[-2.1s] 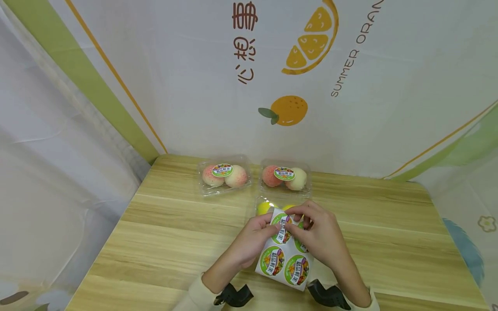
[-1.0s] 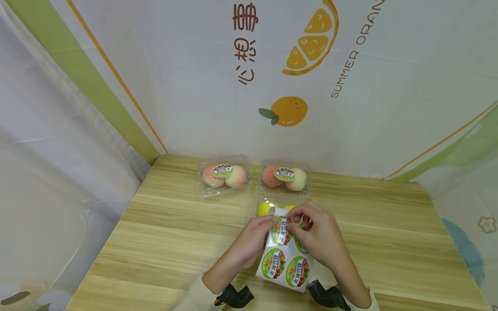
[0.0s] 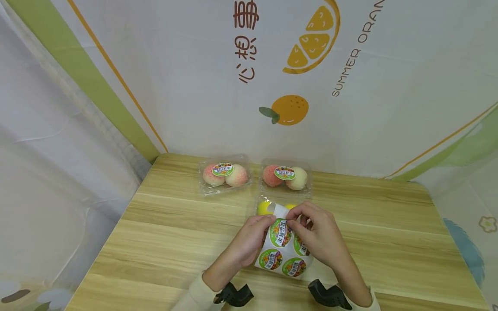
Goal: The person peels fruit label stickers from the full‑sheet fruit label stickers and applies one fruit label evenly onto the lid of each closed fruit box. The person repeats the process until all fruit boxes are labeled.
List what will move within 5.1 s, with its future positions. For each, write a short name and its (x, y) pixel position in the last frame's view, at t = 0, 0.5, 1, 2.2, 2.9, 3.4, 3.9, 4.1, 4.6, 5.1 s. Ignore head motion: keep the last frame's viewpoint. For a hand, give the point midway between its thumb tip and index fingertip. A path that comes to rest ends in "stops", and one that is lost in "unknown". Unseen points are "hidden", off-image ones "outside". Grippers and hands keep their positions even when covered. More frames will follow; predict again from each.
oval green fruit label sticker: (281, 233) (282, 235) (283, 235) (285, 235) (284, 232) (287, 230) (290, 227) stops
left hand: (278, 223) (277, 227) (278, 226) (279, 229) (277, 225) (277, 223) (285, 224) (284, 222) (287, 229) (287, 228)
right hand: (285, 222) (286, 223) (286, 223) (288, 223) (290, 221) (292, 220) (295, 216) stops

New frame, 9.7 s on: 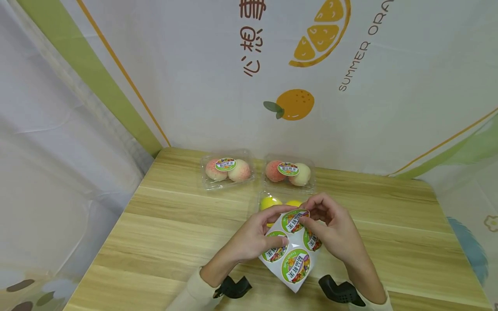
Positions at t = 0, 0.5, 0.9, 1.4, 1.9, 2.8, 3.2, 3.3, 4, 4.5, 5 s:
white sheet of fruit label stickers: (293, 244) (293, 245) (292, 244) (291, 245) (291, 245) (292, 246) (293, 246) (293, 246) (279, 235) (252, 228) (221, 234)
oval green fruit label sticker: (294, 221) (294, 224) (293, 224) (294, 225) (295, 224) (296, 222) (303, 217) (304, 216) (306, 213) stops
left hand: (290, 226) (290, 226) (289, 225) (290, 226) (290, 226) (289, 228) (288, 227) (288, 226) (275, 218) (244, 213) (214, 217)
right hand: (300, 215) (301, 218) (301, 218) (301, 219) (301, 217) (301, 214) (308, 211) (308, 211) (311, 209) stops

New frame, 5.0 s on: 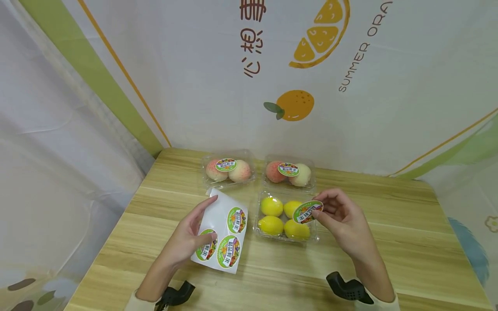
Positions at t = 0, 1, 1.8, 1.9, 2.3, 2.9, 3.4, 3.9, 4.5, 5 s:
white sheet of fruit label stickers: (221, 232) (211, 239) (211, 233) stops
oval green fruit label sticker: (308, 212) (305, 212) (304, 211) (303, 211) (301, 212) (298, 213) (297, 215) (301, 211) (301, 209) (296, 204)
left hand: (214, 218) (203, 228) (200, 211) (204, 207) (241, 196) (293, 207) (294, 209) (296, 212) (295, 204) (290, 197)
right hand: (312, 209) (309, 208) (307, 207) (307, 207) (305, 207) (299, 209) (297, 209) (296, 210) (291, 214) (289, 212)

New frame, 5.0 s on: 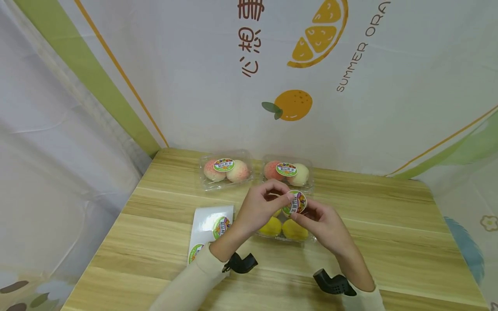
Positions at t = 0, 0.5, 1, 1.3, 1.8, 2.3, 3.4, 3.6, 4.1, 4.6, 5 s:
oval green fruit label sticker: (294, 204) (292, 201) (290, 202) (291, 204) (290, 205) (290, 206) (288, 207) (288, 207) (287, 209) stops
left hand: (289, 197) (282, 196) (277, 202) (277, 207) (277, 206) (276, 206) (274, 208) (274, 208) (273, 210) (269, 211) (269, 213)
right hand: (287, 212) (291, 213) (296, 209) (298, 206) (298, 205) (297, 205) (296, 206) (295, 207) (295, 209) (292, 210) (291, 211)

